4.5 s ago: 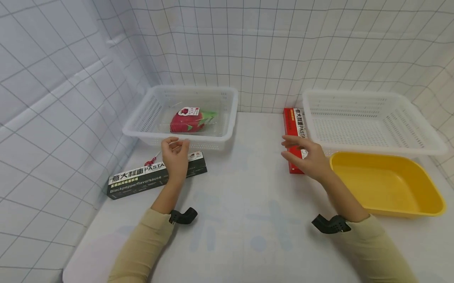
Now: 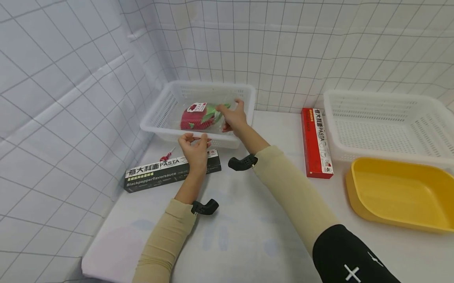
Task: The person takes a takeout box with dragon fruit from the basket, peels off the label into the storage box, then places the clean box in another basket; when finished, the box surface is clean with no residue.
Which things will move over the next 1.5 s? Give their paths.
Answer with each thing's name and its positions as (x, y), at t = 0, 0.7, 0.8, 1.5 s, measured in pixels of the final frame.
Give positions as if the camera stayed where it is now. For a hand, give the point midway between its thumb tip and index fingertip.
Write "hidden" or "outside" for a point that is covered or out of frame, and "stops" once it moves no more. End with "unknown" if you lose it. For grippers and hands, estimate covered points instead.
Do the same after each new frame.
clear takeout box with dragon fruit: (203, 117) (205, 116) (205, 115) (210, 104)
white and red fruit label: (196, 107) (199, 107) (199, 105) (208, 92)
right hand: (219, 103) (222, 100) (223, 99) (236, 90)

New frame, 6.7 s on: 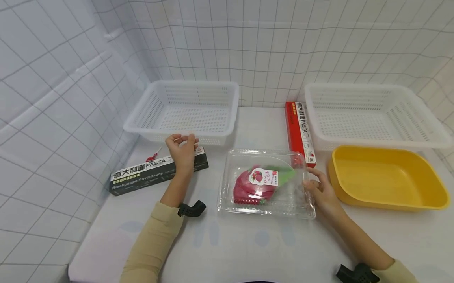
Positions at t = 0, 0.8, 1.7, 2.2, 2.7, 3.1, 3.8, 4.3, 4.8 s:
white and red fruit label: (263, 177) (263, 177) (263, 177) (263, 176) (262, 176) (262, 176) (292, 164) (324, 158) (354, 161)
left hand: (180, 135) (212, 163) (221, 172) stops
right hand: (295, 175) (287, 168) (270, 174) (269, 176) (267, 173) (266, 171) (298, 159) (332, 156) (361, 157)

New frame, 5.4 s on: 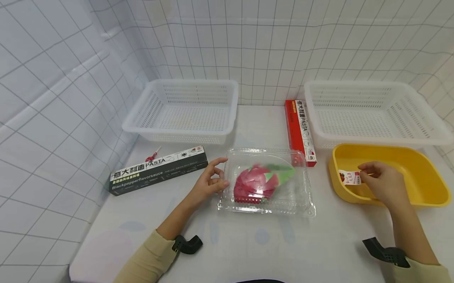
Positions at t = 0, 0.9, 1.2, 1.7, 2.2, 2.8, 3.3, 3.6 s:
clear takeout box with dragon fruit: (265, 182) (265, 182) (265, 182) (265, 182) (265, 179) (272, 154) (277, 134) (283, 117)
left hand: (221, 171) (223, 171) (222, 171) (223, 170) (223, 169) (223, 146) (227, 122) (232, 106)
right hand: (351, 171) (364, 167) (378, 156) (387, 140) (388, 134) stops

